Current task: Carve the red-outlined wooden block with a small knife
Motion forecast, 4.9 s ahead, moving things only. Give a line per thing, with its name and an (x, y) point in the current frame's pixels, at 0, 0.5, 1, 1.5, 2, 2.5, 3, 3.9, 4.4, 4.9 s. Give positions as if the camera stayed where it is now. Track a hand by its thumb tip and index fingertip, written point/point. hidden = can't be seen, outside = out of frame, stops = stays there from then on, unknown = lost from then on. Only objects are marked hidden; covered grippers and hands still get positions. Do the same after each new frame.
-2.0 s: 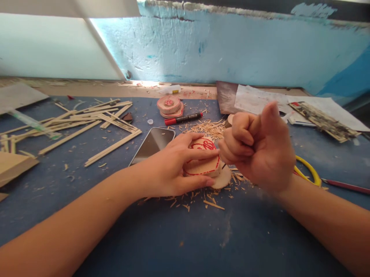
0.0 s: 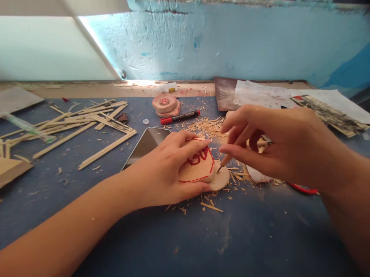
red-outlined wooden block: (197, 164) (196, 163) (196, 163) (195, 163) (196, 163) (188, 151) (176, 134) (173, 131) stops
plain round wooden disc: (220, 178) (220, 178) (220, 178) (220, 178) (220, 178) (220, 178) (215, 172) (200, 174) (211, 148) (171, 218)
wooden-handled carving knife: (237, 148) (233, 160) (234, 165) (242, 143) (241, 158) (254, 132) (230, 159) (227, 165) (229, 140) (197, 221)
left hand: (208, 188)/(213, 144) (204, 182)/(209, 146) (205, 182)/(210, 151) (206, 182)/(209, 149) (208, 184)/(206, 146) (200, 166)/(196, 130) (196, 149)/(179, 112) (190, 144)/(177, 105) (189, 146)/(179, 107) (186, 145)/(173, 104)
right hand: (227, 152)/(228, 139) (228, 158)/(235, 154) (223, 160)/(234, 165) (225, 146)/(212, 145) (232, 139)/(230, 194) (263, 98)/(250, 153) (218, 183)/(210, 164) (207, 172)/(204, 173) (214, 149)/(209, 142) (176, 245)/(160, 201)

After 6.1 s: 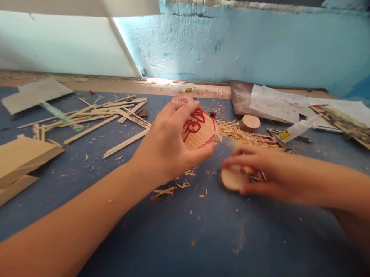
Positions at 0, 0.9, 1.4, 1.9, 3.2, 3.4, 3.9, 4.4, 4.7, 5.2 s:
red-outlined wooden block: (199, 129) (200, 133) (205, 138) (207, 142) (213, 149) (213, 150) (214, 156) stops
plain round wooden disc: (234, 178) (236, 146) (236, 171) stops
wooden-handled carving knife: (250, 170) (255, 146) (322, 131) hidden (320, 117) (319, 115) (315, 107) (291, 149) (286, 150) (279, 147)
small glue bottle with yellow label: (294, 131) (321, 143) (313, 138) hidden (312, 131) (306, 123) (285, 119) stops
left hand: (210, 144)/(203, 107) (214, 148)/(211, 110) (216, 153)/(215, 115) (216, 157)/(212, 118) (219, 166)/(217, 125) (219, 167)/(219, 126) (227, 176)/(214, 133) (225, 177)/(219, 135) (224, 178)/(217, 134) (221, 177)/(222, 135)
right hand: (242, 186)/(225, 173) (242, 148)/(240, 130) (308, 136)/(311, 133) unknown

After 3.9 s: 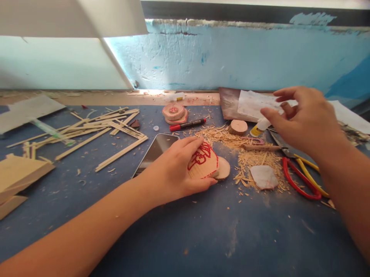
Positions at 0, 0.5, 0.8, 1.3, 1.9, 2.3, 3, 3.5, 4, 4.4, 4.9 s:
wooden-handled carving knife: (288, 111) (257, 154) (254, 156) (248, 153) (237, 155) (238, 155) (235, 152) (237, 153) (238, 154) (244, 149) (242, 153)
left hand: (214, 181)/(202, 140) (213, 182)/(207, 141) (212, 183)/(205, 141) (210, 182)/(209, 141) (212, 181)/(214, 147) (210, 180)/(216, 145) (209, 181)/(212, 151) (209, 181)/(212, 153) (210, 182)/(214, 152) (210, 183)/(214, 148) (211, 182)/(215, 149)
right hand: (262, 111)/(272, 100) (264, 126)/(269, 167) (255, 129)/(269, 164) (251, 130)/(266, 160) (232, 129)/(247, 162) (233, 128)/(249, 162) (225, 122)/(251, 169) (222, 128)/(247, 174) (223, 128)/(250, 175) (229, 125)/(252, 170) (233, 126)/(258, 172)

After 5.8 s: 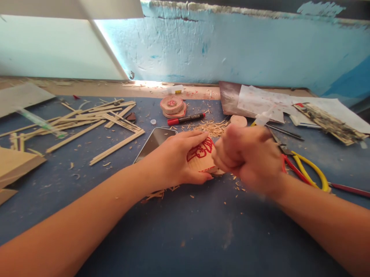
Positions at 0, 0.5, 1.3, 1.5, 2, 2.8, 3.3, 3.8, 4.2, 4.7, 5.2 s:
wooden-handled carving knife: (249, 143) (243, 149) (246, 149) (256, 142) (259, 146) (251, 144) (250, 154) (247, 160) (248, 149) (255, 145) (248, 147)
left hand: (209, 179)/(212, 147) (209, 177)/(211, 145) (209, 179)/(212, 142) (209, 179)/(213, 143) (211, 180)/(210, 137) (209, 179)/(212, 140) (210, 179)/(213, 150) (211, 178)/(215, 150) (210, 179)/(210, 138) (211, 178)/(212, 149) (210, 178)/(211, 141)
right hand: (227, 122)/(252, 168) (232, 122)/(255, 169) (226, 128)/(249, 169) (232, 119)/(253, 164) (236, 117)/(250, 165) (230, 121)/(247, 164) (228, 135)/(242, 178) (220, 142)/(240, 180) (230, 124)/(247, 168) (234, 116)/(250, 170) (232, 120)/(249, 167)

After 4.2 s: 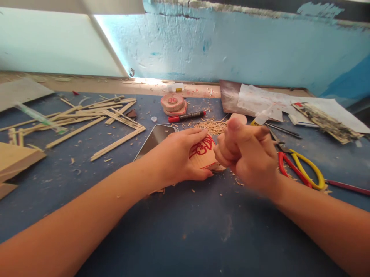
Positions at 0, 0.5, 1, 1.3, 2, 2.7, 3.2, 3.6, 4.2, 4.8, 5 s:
red-outlined wooden block: (203, 152) (203, 151) (203, 151) (203, 153) (202, 152) (204, 151) (203, 151) (203, 151) (197, 135) (186, 115) (196, 127)
plain round wooden disc: (220, 167) (220, 167) (220, 167) (220, 167) (220, 167) (220, 167) (220, 167) (220, 167) (220, 167) (208, 161) (215, 158)
wooden-handled carving knife: (249, 141) (257, 136) (249, 139) (250, 139) (247, 139) (242, 151) stops
carving knife with pale wooden handle: (277, 142) (277, 142) (277, 142) (277, 142) (277, 142) (259, 134) (253, 131) (243, 130) (250, 138) (228, 158) (235, 145)
left hand: (210, 173)/(210, 134) (212, 172)/(212, 144) (210, 172)/(212, 136) (211, 172)/(210, 136) (211, 172)/(212, 137) (212, 173)/(205, 132) (213, 174)/(206, 132) (212, 174)/(205, 131) (212, 153)/(200, 118) (209, 134)/(187, 86) (213, 155)/(205, 103)
right hand: (233, 115)/(248, 159) (237, 107)/(251, 160) (235, 110)/(249, 158) (235, 110)/(251, 156) (230, 113)/(247, 154) unknown

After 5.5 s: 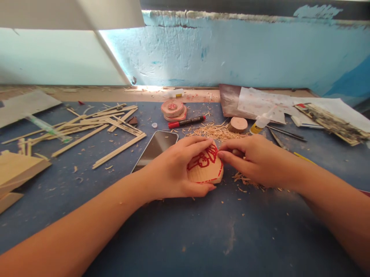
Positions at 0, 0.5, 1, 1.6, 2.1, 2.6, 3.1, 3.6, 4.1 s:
red-outlined wooden block: (205, 164) (198, 165) (196, 165) stops
carving knife with pale wooden handle: (238, 154) (250, 160) (240, 168) (225, 162) (217, 168) (226, 166) (228, 170) (228, 175) (218, 160)
left hand: (209, 187)/(213, 143) (200, 186)/(210, 144) (199, 189)/(213, 166) (197, 189)/(209, 171) (196, 190)/(208, 169) (197, 190)/(209, 167) (198, 191)/(208, 166) (199, 192)/(209, 165) (197, 190)/(209, 169)
right hand: (219, 154)/(222, 162) (248, 132)/(260, 179) (222, 150)/(253, 203) (217, 128)/(231, 191) (206, 148)/(211, 189) (219, 149)/(229, 202) (214, 159)/(237, 205) (213, 167)/(238, 209) (210, 142)/(224, 188)

